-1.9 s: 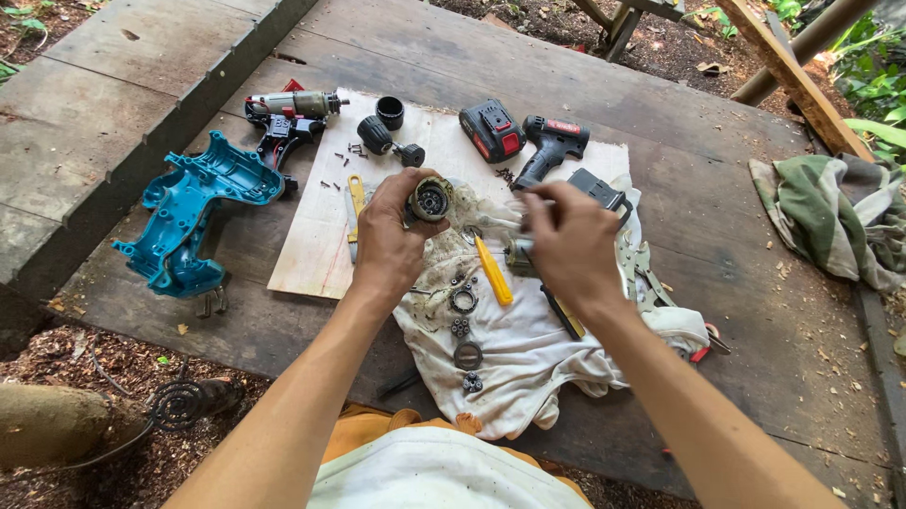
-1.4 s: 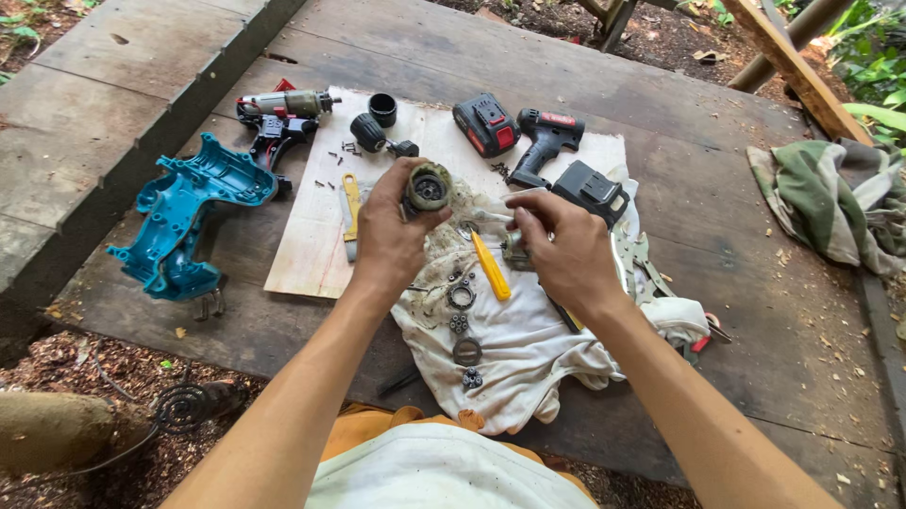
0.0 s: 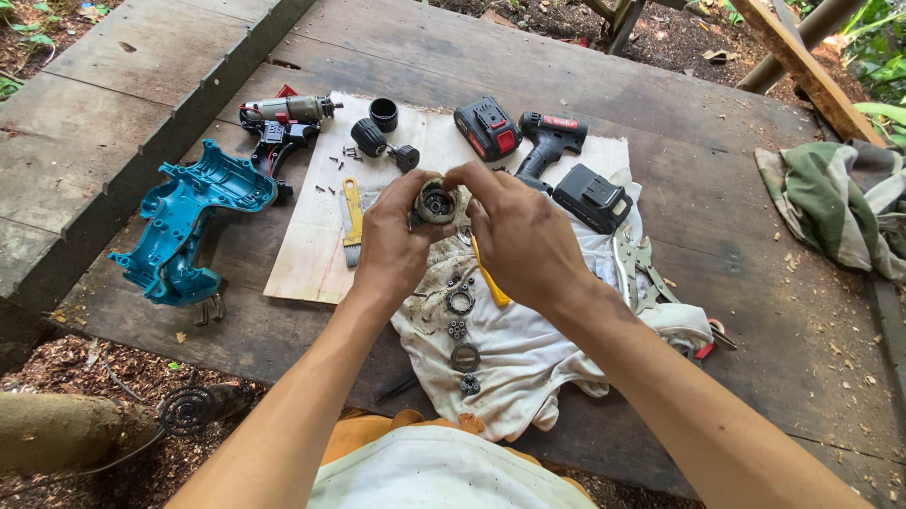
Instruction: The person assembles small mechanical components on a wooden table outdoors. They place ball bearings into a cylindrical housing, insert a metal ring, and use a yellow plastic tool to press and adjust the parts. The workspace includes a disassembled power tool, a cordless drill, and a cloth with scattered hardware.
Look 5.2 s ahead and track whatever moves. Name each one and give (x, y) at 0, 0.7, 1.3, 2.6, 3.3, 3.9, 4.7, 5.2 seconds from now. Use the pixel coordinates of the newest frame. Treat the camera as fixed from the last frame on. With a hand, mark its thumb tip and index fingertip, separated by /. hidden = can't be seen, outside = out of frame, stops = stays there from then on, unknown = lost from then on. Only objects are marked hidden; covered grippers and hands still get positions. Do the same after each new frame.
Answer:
cylindrical gearbox housing: (436, 204) (429, 200) (428, 201) (418, 194) (418, 196) (417, 207) (421, 209) (416, 200)
yellow-handled pick tool: (493, 286) (493, 286) (493, 286) (493, 286) (493, 286) (493, 286) (493, 286) (495, 246)
left hand: (454, 225)/(441, 178) (446, 219)/(434, 173) (438, 227)/(434, 174) (426, 210)/(435, 168) (431, 222)/(426, 173) (425, 230)/(430, 181) (437, 232)/(433, 182) (435, 226)/(421, 175)
right hand: (475, 204)/(458, 189) (444, 201)/(422, 202) (439, 205)/(426, 208) (444, 217)/(426, 201) (472, 217)/(477, 214) (660, 260)/(664, 258) (506, 283)/(526, 274) (518, 248)/(523, 249)

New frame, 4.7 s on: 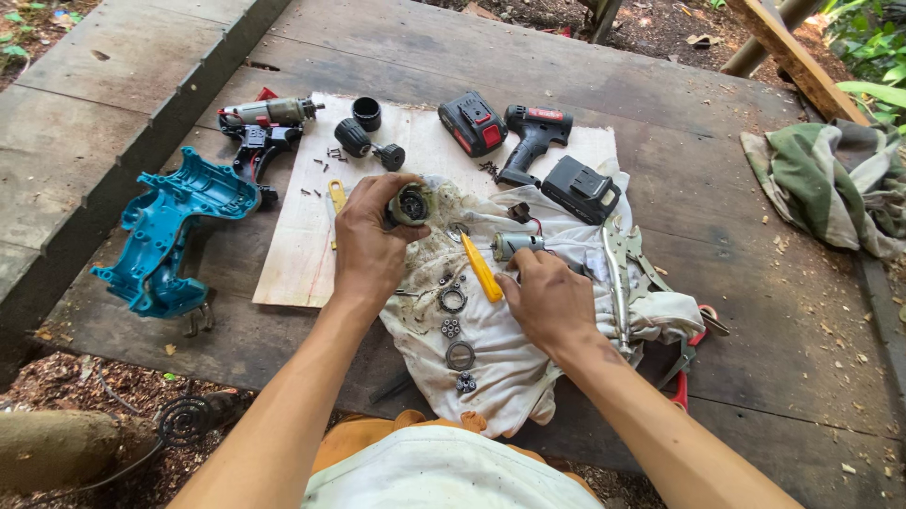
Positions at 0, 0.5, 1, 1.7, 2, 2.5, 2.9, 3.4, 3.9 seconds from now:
cylindrical gearbox housing: (409, 206) (404, 198) (394, 197) (400, 196) (407, 196) (410, 199) (411, 197) (409, 199) (404, 197)
yellow-handled pick tool: (481, 267) (480, 242) (430, 209) (422, 209) (440, 199) (448, 182) (471, 181) stops
left hand: (426, 230)/(419, 179) (424, 224)/(408, 173) (419, 221)/(401, 172) (415, 219)/(412, 167) (422, 222)/(416, 169) (430, 228)/(423, 168) (432, 228)/(417, 171) stops
right hand: (497, 278)/(517, 269) (508, 244)/(513, 244) (469, 203)/(457, 185) (437, 193)/(435, 212) (443, 202)/(460, 194) (451, 189)/(468, 174) (471, 182)/(482, 178) (469, 176)/(479, 179) (470, 171)/(474, 178)

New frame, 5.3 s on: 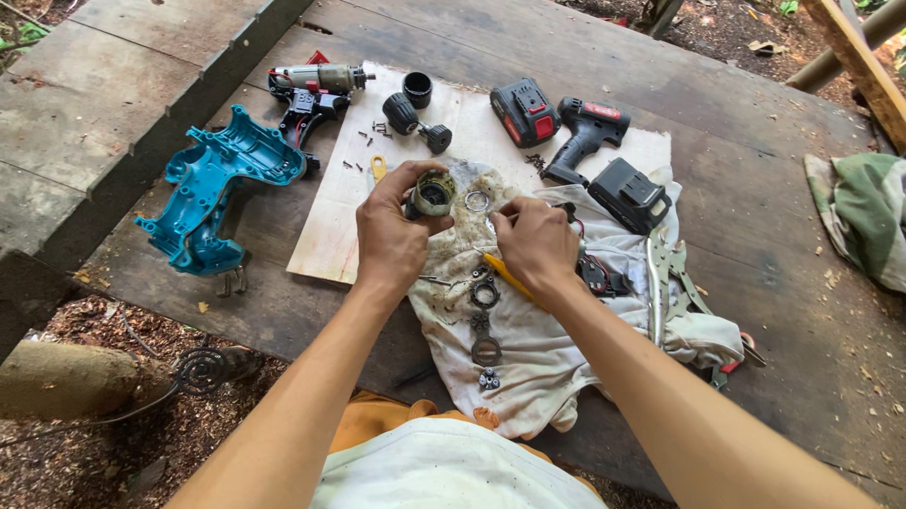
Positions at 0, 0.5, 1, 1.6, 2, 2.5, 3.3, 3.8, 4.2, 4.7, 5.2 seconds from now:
cylindrical gearbox housing: (432, 195) (428, 189) (430, 187) (442, 193) (448, 191) (449, 191) (449, 195) (433, 197) (441, 203) (444, 212) (440, 197)
thin metal ring: (477, 202) (474, 206) (472, 177) (460, 180) (481, 170) (502, 166) hidden hidden hidden hidden (466, 255)
left hand: (448, 219)/(445, 168) (441, 213)/(443, 163) (449, 211)/(445, 160) (458, 213)/(464, 162) (457, 211)/(465, 163) (460, 213)/(468, 165) (459, 220)/(468, 171) (447, 224)/(449, 175) (456, 229)/(456, 180) (463, 232)/(458, 185) (455, 230)/(450, 182)
right hand: (494, 216)/(504, 219) (480, 212)/(506, 212) (483, 191)/(488, 188) (481, 192)/(488, 193) (502, 180)/(508, 178) (519, 180)/(509, 182) (509, 187)/(519, 186) (478, 241)/(484, 240) (467, 266)/(473, 262) (468, 274)/(471, 265) (478, 268)/(482, 257)

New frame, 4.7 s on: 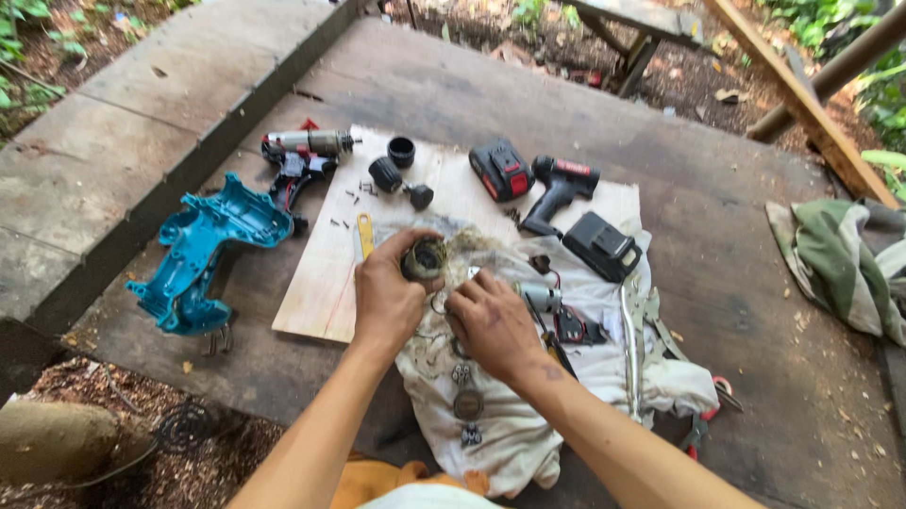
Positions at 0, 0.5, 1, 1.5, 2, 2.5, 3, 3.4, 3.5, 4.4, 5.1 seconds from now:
cylindrical gearbox housing: (423, 259) (419, 245) (411, 239) (408, 240) (404, 240) (401, 231) (402, 231) (398, 233) (401, 235) (412, 243) (424, 253)
yellow-handled pick tool: hidden hidden (484, 319) (503, 261) (478, 270) (433, 257) (422, 251) (429, 256) (437, 249) (435, 262) (445, 268)
left hand: (442, 278)/(437, 234) (434, 276)/(429, 230) (428, 267)/(423, 217) (420, 266)/(427, 216) (414, 260)/(422, 212) (417, 256)/(418, 205) (422, 253)/(419, 206) (415, 256)/(416, 207) (416, 256)/(417, 208) (424, 259)/(434, 219) (431, 253)/(449, 230)
right hand: (449, 318)/(452, 309) (459, 313)/(462, 302) (495, 335)/(510, 321) (516, 268)/(524, 263) (477, 264)/(482, 261) (435, 232)/(448, 238) (435, 229)/(428, 250) (438, 231)/(441, 241) (444, 228)/(444, 236) (439, 245)/(438, 233) (450, 251)/(444, 236)

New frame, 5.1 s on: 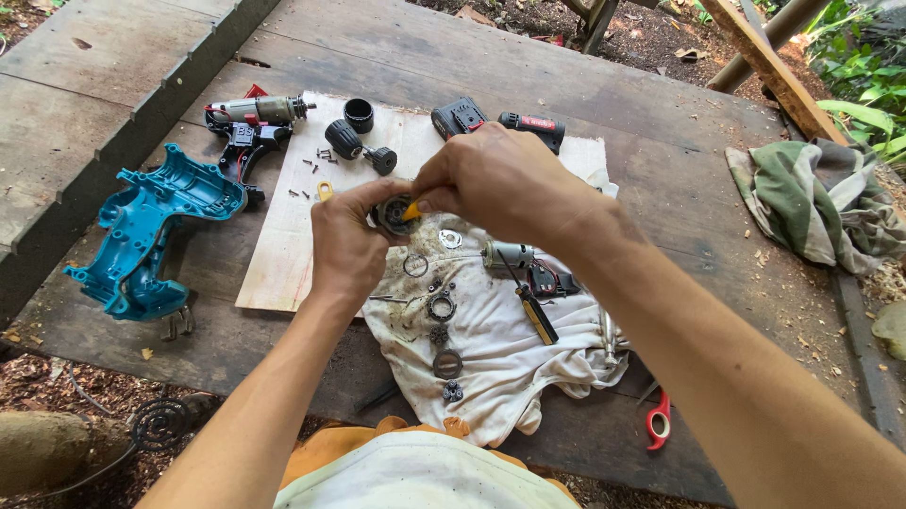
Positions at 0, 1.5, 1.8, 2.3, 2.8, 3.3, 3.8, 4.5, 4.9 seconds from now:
cylindrical gearbox housing: (396, 215) (401, 212) (403, 215) (399, 213) (391, 211) (397, 214) (383, 200) stops
yellow-handled pick tool: (413, 211) (425, 202) (424, 208) (425, 203) (411, 205) (415, 198) (415, 181) (403, 175) (394, 177)
left hand: (404, 215)/(421, 189) (402, 221)/(421, 183) (406, 224)/(423, 189) (395, 223)/(418, 186) (393, 220)/(412, 181) (385, 218)/(413, 182) (384, 210)/(401, 168) (386, 219)/(396, 160) (386, 210)/(397, 161)
right hand: (421, 205)/(415, 192) (437, 201)/(426, 186) (436, 209)/(423, 193) (440, 198)/(426, 186) (425, 197)/(418, 186) (431, 200)/(407, 186) (422, 173)/(429, 169) (407, 177)/(405, 160) (401, 178)/(390, 164)

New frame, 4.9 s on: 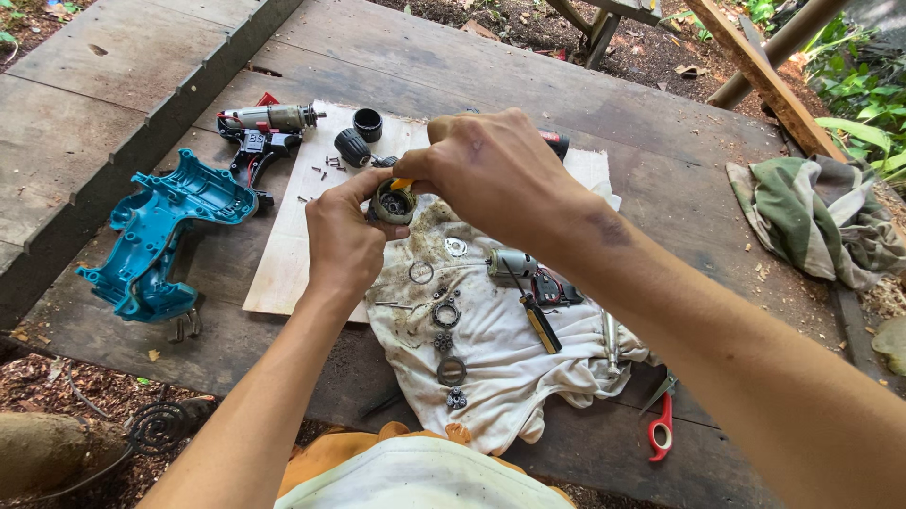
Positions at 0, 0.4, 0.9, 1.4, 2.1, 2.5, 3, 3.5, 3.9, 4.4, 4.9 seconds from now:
yellow-handled pick tool: (402, 184) (422, 181) (425, 200) (417, 205) (416, 210) (416, 212) (422, 216) (419, 208) (421, 215) stops
left hand: (392, 217)/(404, 169) (391, 221)/(406, 174) (409, 223)/(402, 173) (414, 226)/(392, 179) (409, 223)/(393, 185) (404, 222)/(394, 183) (407, 223)/(395, 185) (411, 220)/(385, 181) (409, 226)/(381, 187) (400, 222)/(381, 189) (404, 221)/(383, 190)
right hand: (409, 185)/(398, 171) (426, 175)/(417, 165) (443, 177)/(444, 209) (437, 181)/(439, 219) (441, 195)/(424, 224) (437, 197)/(427, 240) (444, 198)/(429, 231) (446, 199)/(428, 218) (443, 197)/(426, 227) (435, 208)/(416, 224) (446, 207)/(426, 235)

